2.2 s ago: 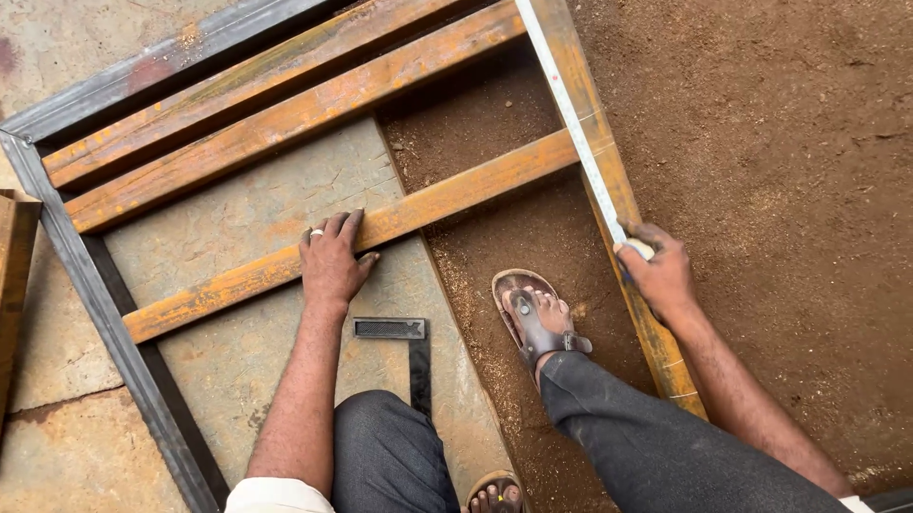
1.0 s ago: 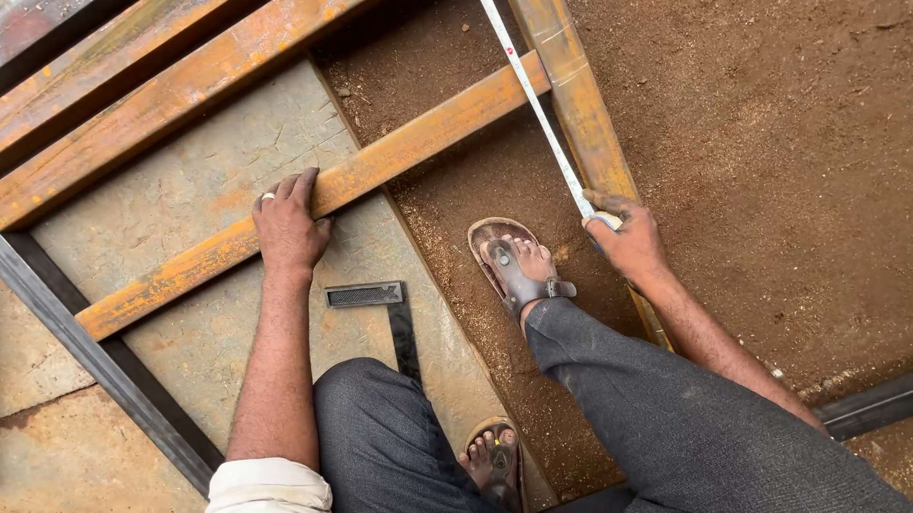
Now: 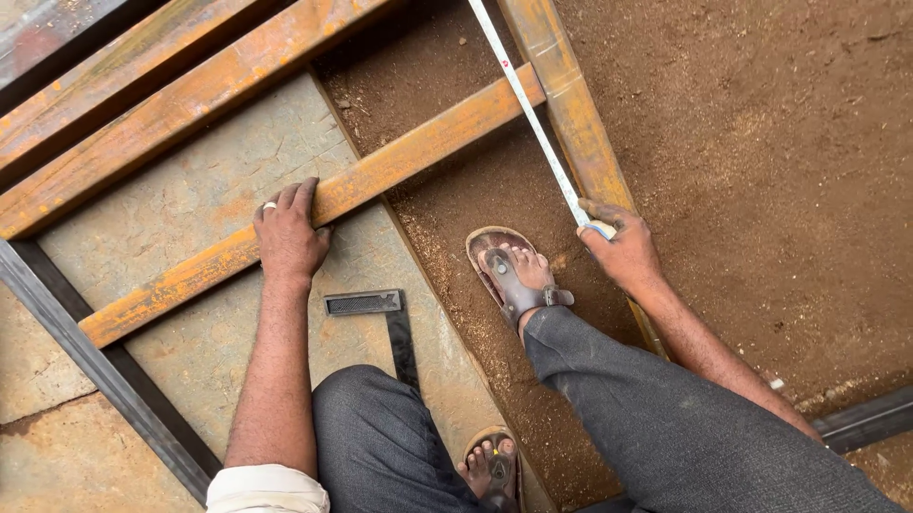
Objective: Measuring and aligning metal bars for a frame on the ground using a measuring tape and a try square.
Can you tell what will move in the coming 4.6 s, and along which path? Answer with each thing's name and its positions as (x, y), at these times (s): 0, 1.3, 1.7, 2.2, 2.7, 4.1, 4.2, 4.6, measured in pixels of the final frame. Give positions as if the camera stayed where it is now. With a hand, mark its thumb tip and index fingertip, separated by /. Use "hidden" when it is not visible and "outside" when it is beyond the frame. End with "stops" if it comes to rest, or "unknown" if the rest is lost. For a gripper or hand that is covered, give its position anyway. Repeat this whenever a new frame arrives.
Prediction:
blue measuring tape with white blade: (598, 229) (638, 249) (639, 247) (616, 249) (599, 248) (587, 223) (610, 206) (731, 86)
left hand: (329, 229)/(311, 177) (299, 242)/(241, 207) (293, 287)/(267, 280) (315, 327)/(285, 342) (317, 326)/(286, 342) (321, 339)/(286, 343) (321, 340)/(282, 344) (319, 335)/(298, 330)
right hand: (582, 231)/(582, 205) (629, 244)/(638, 209) (632, 240)/(639, 204) (606, 246)/(611, 211) (586, 249)/(590, 216) (572, 228)/(572, 196) (596, 211)/(598, 173) (698, 146)/(702, 150)

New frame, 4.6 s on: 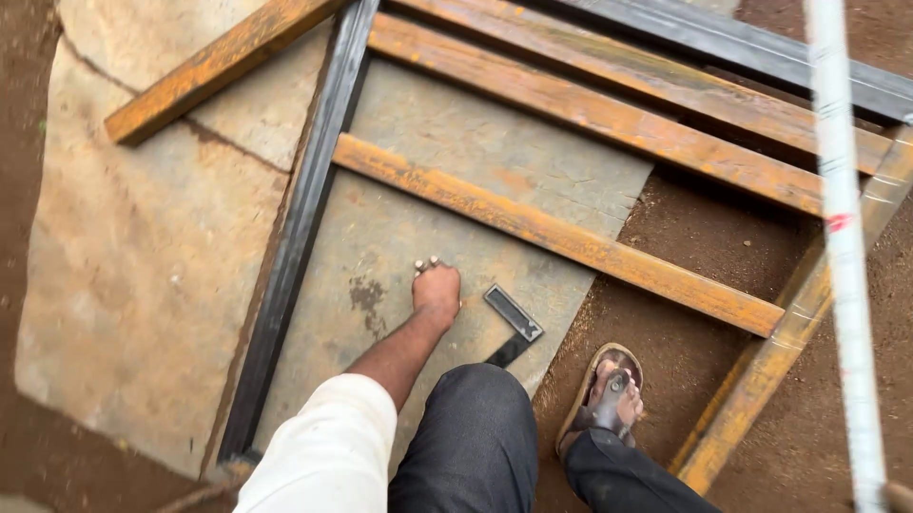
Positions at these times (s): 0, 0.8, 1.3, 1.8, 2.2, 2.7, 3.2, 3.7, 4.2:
blue measuring tape with white blade: (865, 456) (635, 485) outside outside (347, 354) (565, 398) (769, 385) (727, 382) (740, 388)
left hand: (450, 298)/(439, 279) (472, 292)/(435, 257) outside/(549, 484) outside (362, 371)/(352, 377) (580, 369)/(571, 359) (741, 422)/(699, 381) (607, 485)/(582, 451) (597, 469)/(575, 440)
right hand: (808, 464)/(799, 462) (614, 483)/(615, 441) outside/(557, 496) outside/(501, 512) (653, 454)/(644, 439) (575, 399)/(602, 365) (787, 396)/(786, 361) (750, 395)/(749, 366) (765, 393)/(750, 370)

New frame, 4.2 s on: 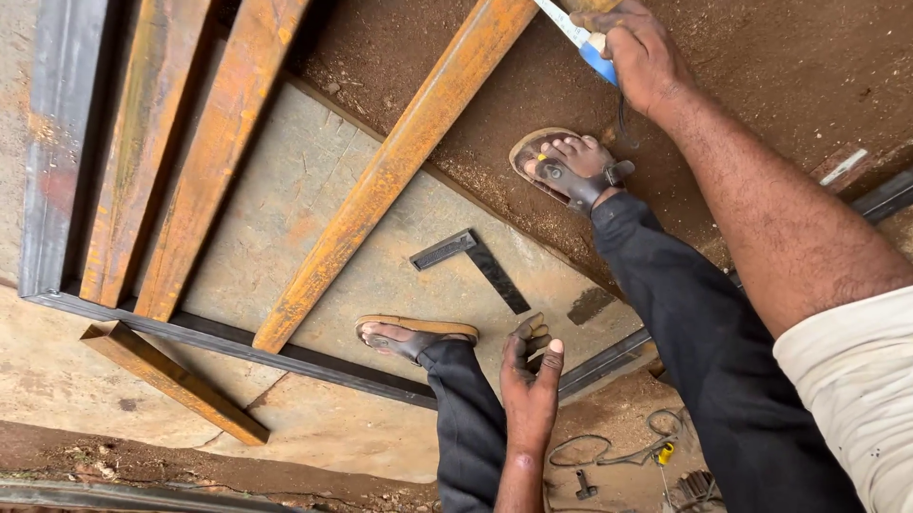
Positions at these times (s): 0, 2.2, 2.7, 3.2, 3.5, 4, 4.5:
blue measuring tape with white blade: (599, 57) (589, 74) (589, 71) (589, 67) (589, 64) (591, 66) (363, 341)
rusty orange square metal bar: (389, 171) (375, 183) (372, 184) (372, 185) (374, 179) (387, 169) (387, 169)
left hand: (558, 342)/(540, 320) (435, 142)/(397, 91) (437, 137)/(401, 94) (439, 137)/(402, 92) (438, 134)/(400, 88) (447, 155)/(390, 84) (297, 369)/(266, 363)
right hand: (615, 35)/(589, 20) (589, 44)/(609, 60) unknown

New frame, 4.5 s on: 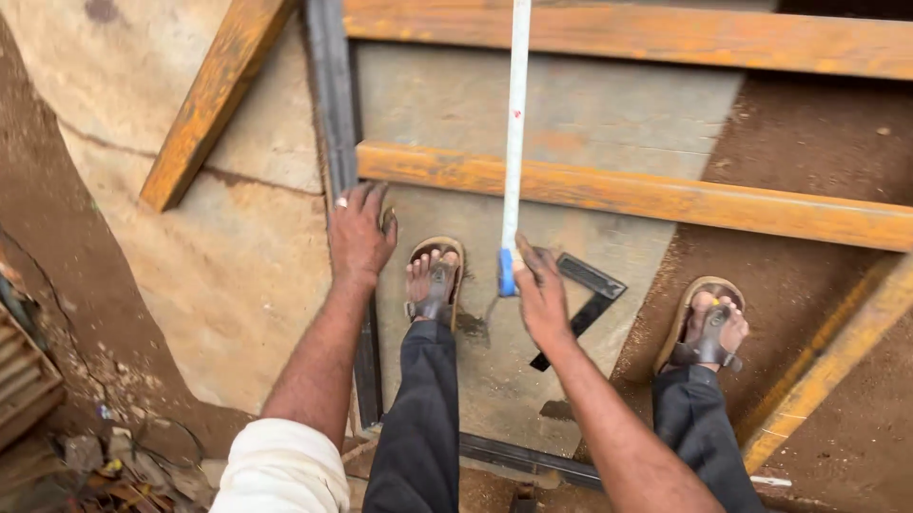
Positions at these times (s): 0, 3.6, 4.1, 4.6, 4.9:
blue measuring tape with white blade: (509, 271) (437, 241) outside outside hidden
left hand: (396, 217)/(388, 183) (334, 271)/(281, 229) outside unknown
right hand: (519, 265)/(522, 237) (436, 233)/(462, 207) outside unknown

